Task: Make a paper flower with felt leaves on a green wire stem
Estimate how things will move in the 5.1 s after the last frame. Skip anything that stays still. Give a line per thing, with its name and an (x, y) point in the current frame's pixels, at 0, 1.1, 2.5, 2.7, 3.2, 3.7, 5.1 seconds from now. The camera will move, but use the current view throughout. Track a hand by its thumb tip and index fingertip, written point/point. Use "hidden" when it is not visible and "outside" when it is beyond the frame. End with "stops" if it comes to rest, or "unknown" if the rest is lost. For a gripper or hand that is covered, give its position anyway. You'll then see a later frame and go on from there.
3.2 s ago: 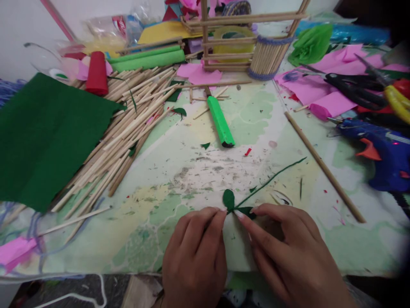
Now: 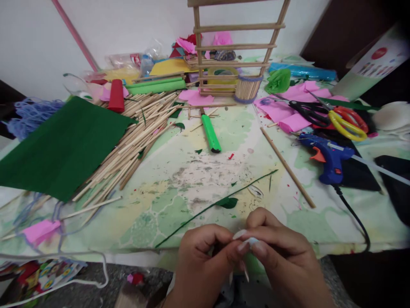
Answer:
left hand: (246, 238)/(240, 260) (237, 229)/(238, 233) (263, 252)/(238, 263) (266, 247)/(244, 262) (259, 248)/(248, 261) (260, 246)/(248, 261) (258, 220)/(259, 229)
right hand: (252, 241)/(239, 238) (257, 225)/(252, 232) (264, 253)/(259, 272) (264, 240)/(261, 264) (269, 232)/(264, 257) (261, 232)/(257, 252) (258, 221)/(260, 239)

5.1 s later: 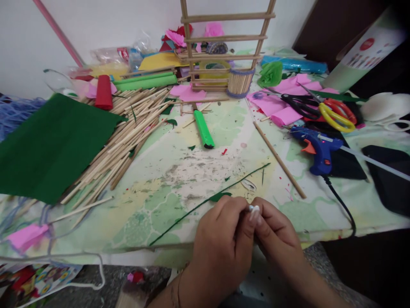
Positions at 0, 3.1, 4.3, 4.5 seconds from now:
green wire stem with felt leaf: (210, 198) (208, 194) (209, 183) (210, 184)
blue hot glue gun: (320, 146) (314, 164) (266, 214) (260, 220)
left hand: (250, 213)/(251, 221) (190, 205)/(192, 207) (194, 194)/(201, 196) (194, 195)/(200, 194)
right hand: (250, 214)/(252, 231) (311, 199)/(292, 180) unknown

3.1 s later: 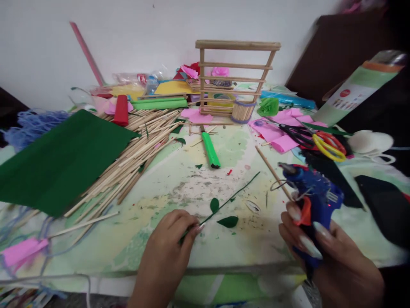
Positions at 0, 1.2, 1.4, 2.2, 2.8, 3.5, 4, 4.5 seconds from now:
green wire stem with felt leaf: (213, 214) (215, 203) (216, 203) (215, 203) (214, 203) (215, 202) (215, 203) (205, 194)
blue hot glue gun: (314, 193) (280, 241) (275, 248) (260, 248) (261, 248) (263, 244) (259, 241) hidden
left hand: (195, 224)/(197, 227) (199, 213)/(206, 215) (200, 214)/(205, 213) (200, 214)/(206, 211) (200, 214)/(206, 212) (200, 215)/(206, 215) (200, 215)/(206, 216) (191, 206)/(199, 209)

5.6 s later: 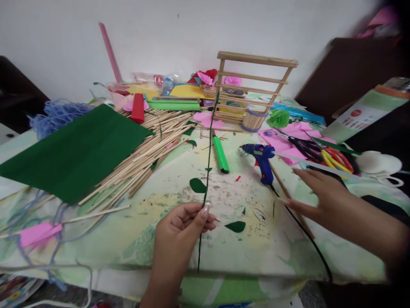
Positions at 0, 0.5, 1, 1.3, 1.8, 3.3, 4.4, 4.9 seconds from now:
green wire stem with felt leaf: (206, 192) (214, 194) (219, 196) (221, 196) (226, 199) (233, 202) (230, 199) (229, 201)
green felt leaf: (236, 227) (236, 227) (239, 214) (245, 203) (249, 198) (241, 201) (236, 195) (239, 197)
left hand: (211, 208)/(205, 208) (219, 208)/(212, 209) (223, 209)/(216, 209) (225, 211)/(219, 210) (227, 211)/(224, 211) (228, 216)/(229, 216) (227, 215)/(228, 216) (229, 217)/(231, 215)
right hand: (281, 196)/(286, 173) (237, 224)/(232, 218) (240, 220)/(246, 217) (246, 211)/(250, 199) (253, 194)/(250, 183) (243, 200)/(240, 199) (260, 221)/(257, 229) (257, 228)/(259, 235)

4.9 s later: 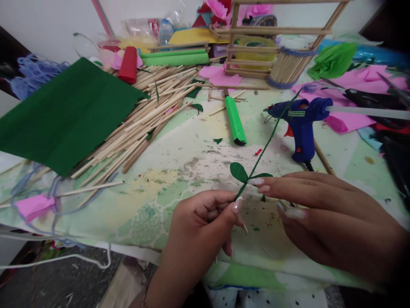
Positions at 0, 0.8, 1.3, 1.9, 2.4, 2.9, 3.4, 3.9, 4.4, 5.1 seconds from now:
green wire stem with felt leaf: (246, 182) (248, 183) (248, 183) (248, 184) (249, 184) (248, 184) (239, 173) (268, 175) stops
green felt leaf: (260, 177) (260, 178) (260, 177) (260, 178) (260, 179) (262, 178) (255, 167) (293, 165) (292, 166) (289, 164)
left hand: (245, 204)/(248, 202) (242, 203)/(247, 202) (244, 205)/(248, 206) (243, 204)/(248, 202) (244, 207)/(251, 205) (244, 206)/(249, 206) (238, 195)/(236, 198) (274, 201)/(262, 207) (272, 201)/(262, 206) (268, 200)/(263, 207)
right hand: (285, 221)/(290, 233) (288, 223)/(292, 237) (288, 227)/(290, 240) (283, 230)/(285, 241) (295, 227)/(293, 237) (289, 230)/(282, 235) (303, 182)/(319, 178) (292, 175)/(281, 182) (297, 165)/(300, 192) (285, 183)/(273, 184)

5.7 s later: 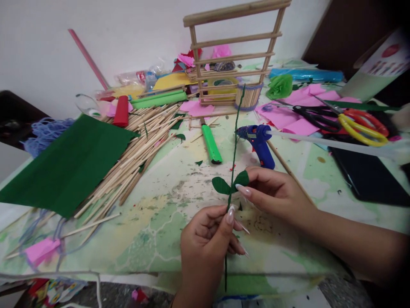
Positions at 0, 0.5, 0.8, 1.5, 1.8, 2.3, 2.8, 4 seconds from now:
green wire stem with felt leaf: (231, 190) (233, 189) (234, 189) (216, 188) (205, 186) (197, 201) (243, 200) (237, 196)
green felt leaf: (241, 181) (243, 182) (244, 183) (223, 178) (210, 176) (199, 187) (256, 194) (247, 188)
left hand: (234, 210)/(233, 215) (234, 212)/(233, 214) (234, 212)/(235, 214) (225, 212)/(216, 208) (220, 210)/(209, 207) (223, 212)/(215, 224) (245, 220)/(238, 226) (242, 216)/(237, 221)
right hand: (239, 190)/(246, 195) (235, 196)/(238, 199) (237, 197)/(238, 198) (246, 192)/(237, 165) (253, 197)/(257, 207) (231, 205)/(231, 201) (238, 174)/(235, 180) (241, 219)/(231, 200)

